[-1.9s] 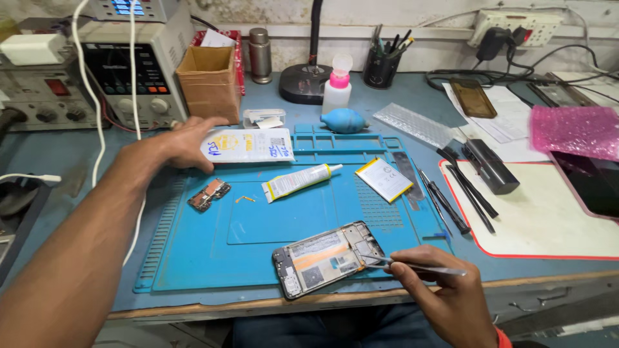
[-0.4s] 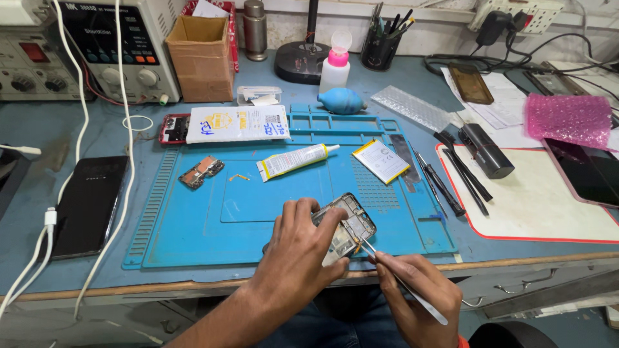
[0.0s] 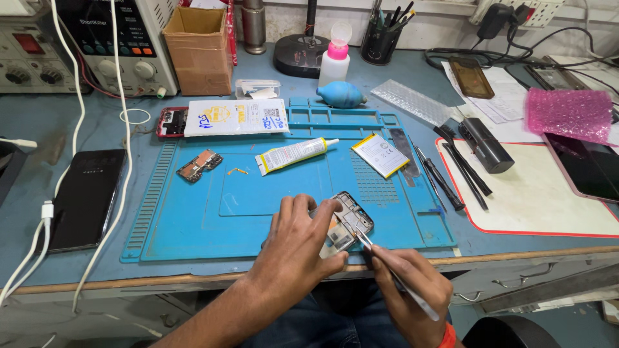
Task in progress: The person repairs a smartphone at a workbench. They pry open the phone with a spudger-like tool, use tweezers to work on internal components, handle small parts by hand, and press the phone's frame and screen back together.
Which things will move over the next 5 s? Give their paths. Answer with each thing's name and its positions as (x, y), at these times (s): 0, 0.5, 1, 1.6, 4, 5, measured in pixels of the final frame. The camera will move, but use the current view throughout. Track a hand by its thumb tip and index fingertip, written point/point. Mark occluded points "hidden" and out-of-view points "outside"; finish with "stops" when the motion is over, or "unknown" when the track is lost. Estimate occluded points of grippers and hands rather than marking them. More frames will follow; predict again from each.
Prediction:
opened smartphone frame: (340, 225) (343, 221) (348, 205) (348, 204) (348, 181) (350, 211)
metal tweezers: (399, 277) (423, 259) (381, 225) (400, 242) (440, 184) (433, 269)
bent dark-orange flex cable: (350, 244) hidden hidden hidden (360, 210) (329, 223)
left hand: (344, 261)/(336, 207) (343, 260)/(338, 208) (345, 242)/(359, 199) (352, 247)/(358, 193) (230, 239)/(125, 166) (341, 235)/(335, 188)
right hand: (378, 263)/(378, 244) (417, 251)/(407, 246) (370, 246)/(375, 215) (376, 241)/(379, 234) (401, 190)/(398, 196) (444, 232)/(415, 254)

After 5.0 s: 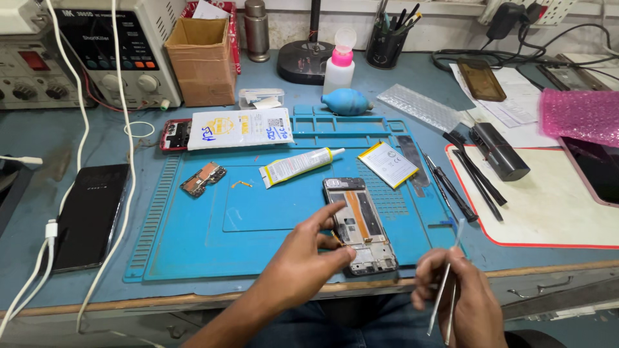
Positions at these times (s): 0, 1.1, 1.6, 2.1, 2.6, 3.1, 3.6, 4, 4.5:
metal tweezers: (447, 285) (408, 244) (409, 269) (405, 279) (398, 294) (391, 302) (388, 303) (407, 270) (419, 261)
left hand: (350, 252)/(343, 202) (345, 274)/(342, 207) (345, 273)/(340, 221) (344, 276)/(339, 226) (343, 278)/(335, 227) (342, 278)/(338, 237) (328, 252)/(336, 238) (332, 247)/(333, 238) (329, 236)/(329, 228)
right hand: (457, 246)/(427, 269) (399, 243)/(396, 235) (389, 265)/(392, 253) (385, 272)/(390, 261) (380, 282)/(388, 275) (373, 289)/(379, 284) (373, 288)/(381, 285) (397, 270)/(405, 255) (407, 258)/(409, 247)

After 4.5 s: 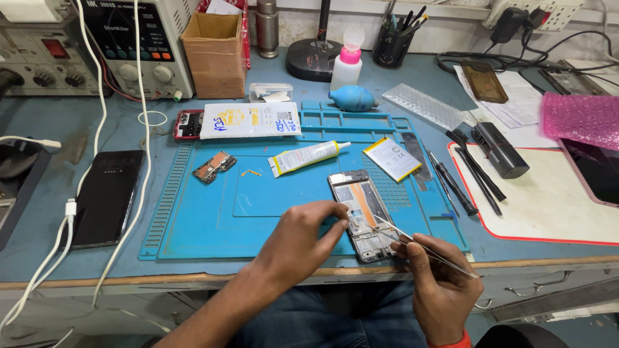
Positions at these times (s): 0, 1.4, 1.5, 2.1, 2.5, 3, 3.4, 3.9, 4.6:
opened smartphone frame: (366, 215) (367, 215) (366, 216) (346, 205) (344, 203) (345, 203) (343, 205) (351, 209) (352, 202)
metal tweezers: (426, 248) (399, 189) (394, 187) (358, 171) (361, 171) (386, 163) (349, 169) (349, 173) (377, 198)
bent dark-orange flex cable: (349, 221) (249, 211) (247, 213) (247, 206) stops
small gold flex cable: (251, 173) (251, 173) (251, 173) (261, 174) (263, 178) (265, 180) (298, 186) (334, 186) (337, 192)
left hand: (344, 223)/(343, 216) (241, 204)/(247, 204) (237, 206)/(245, 207) (254, 181)/(254, 171) (256, 180)/(254, 175) (262, 185)/(256, 179) (298, 189)/(292, 186) (333, 191)/(331, 178) (336, 191)/(340, 182)
right hand: (415, 246)/(417, 236) (382, 205)/(390, 202) (379, 204)/(386, 200) (359, 188)/(358, 184) (355, 185)/(359, 176) (372, 178)/(372, 164) (330, 189)/(329, 183) (340, 193)/(343, 195) (362, 238)/(370, 189)

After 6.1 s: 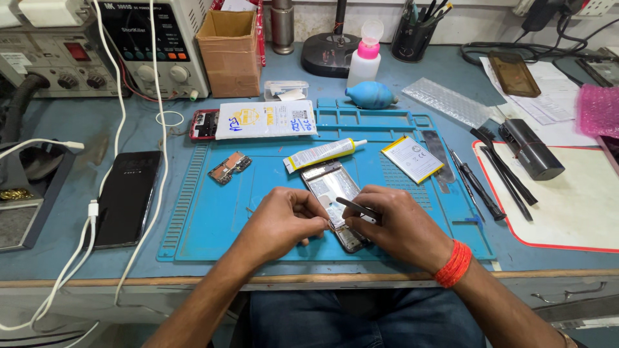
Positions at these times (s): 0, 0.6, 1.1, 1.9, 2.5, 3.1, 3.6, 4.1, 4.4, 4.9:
metal tweezers: (358, 208) (357, 216) (359, 227) (351, 244) (415, 186) (446, 212) (392, 214) (393, 218) stops
small gold flex cable: (330, 226) (333, 230) (331, 226) (333, 227) (340, 224) stops
left hand: (325, 225)/(327, 223) (325, 221)/(328, 219) (326, 220)/(327, 218) (327, 217)/(330, 211) (329, 226)/(332, 217) (330, 226)/(332, 216) stops
right hand: (351, 222)/(348, 216) (353, 226)/(346, 220) (358, 234)/(344, 225) (363, 244)/(335, 231) (404, 199)/(393, 203) (410, 219)/(407, 212) (362, 222)/(362, 218) stops

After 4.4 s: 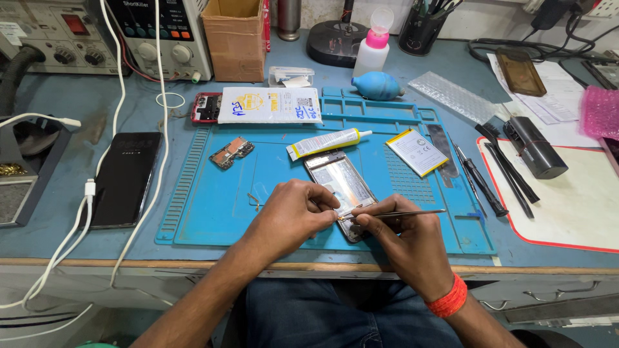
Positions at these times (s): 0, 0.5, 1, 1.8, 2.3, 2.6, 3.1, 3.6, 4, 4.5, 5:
opened smartphone frame: (343, 193) (343, 193) (343, 193) (343, 193) (343, 193) (343, 193) (343, 193) (345, 195) (345, 195) (339, 193) (360, 192)
metal tweezers: (394, 214) (392, 216) (393, 211) (392, 211) (404, 203) (410, 197) (417, 191) (389, 184) (376, 176) stops
left hand: (335, 216)/(335, 206) (336, 214)/(335, 205) (333, 213)/(333, 204) (330, 213)/(332, 203) (326, 212)/(329, 205) (327, 216)/(337, 205) (315, 212)/(320, 204) (321, 217)/(329, 206) (322, 207)/(330, 200) (317, 208)/(332, 196) (345, 189)/(344, 179)
right hand: (362, 219)/(364, 214) (361, 219)/(361, 215) (363, 215)/(364, 212) (361, 216)/(361, 213) (373, 205)/(373, 203) (384, 197)/(382, 196) (398, 188)/(392, 183) (390, 196)/(397, 178) (337, 248)/(361, 181) (341, 235)/(359, 181) (384, 202)/(384, 183)

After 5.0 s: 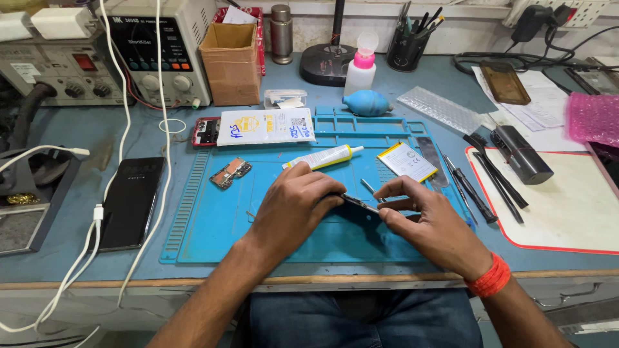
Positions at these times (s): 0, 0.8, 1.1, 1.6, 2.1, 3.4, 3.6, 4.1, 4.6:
opened smartphone frame: (354, 206) (350, 202) (354, 203) (352, 205) (349, 202) (350, 203) (350, 202) (340, 202) (345, 207)
left hand: (341, 203)/(339, 194) (347, 205)/(349, 189) (345, 203)/(346, 185) (347, 204)/(336, 186) (346, 205)/(336, 187) (331, 205)/(351, 198) (329, 204)/(349, 200) (330, 212)/(342, 194) (335, 228)/(337, 215)
right hand: (380, 214)/(379, 196) (369, 203)/(369, 196) (361, 199)/(358, 192) (360, 201)/(359, 194) (356, 204)/(357, 195) (425, 198)/(418, 188) (430, 195)/(423, 186) (445, 201)/(436, 191) (447, 195)/(439, 180)

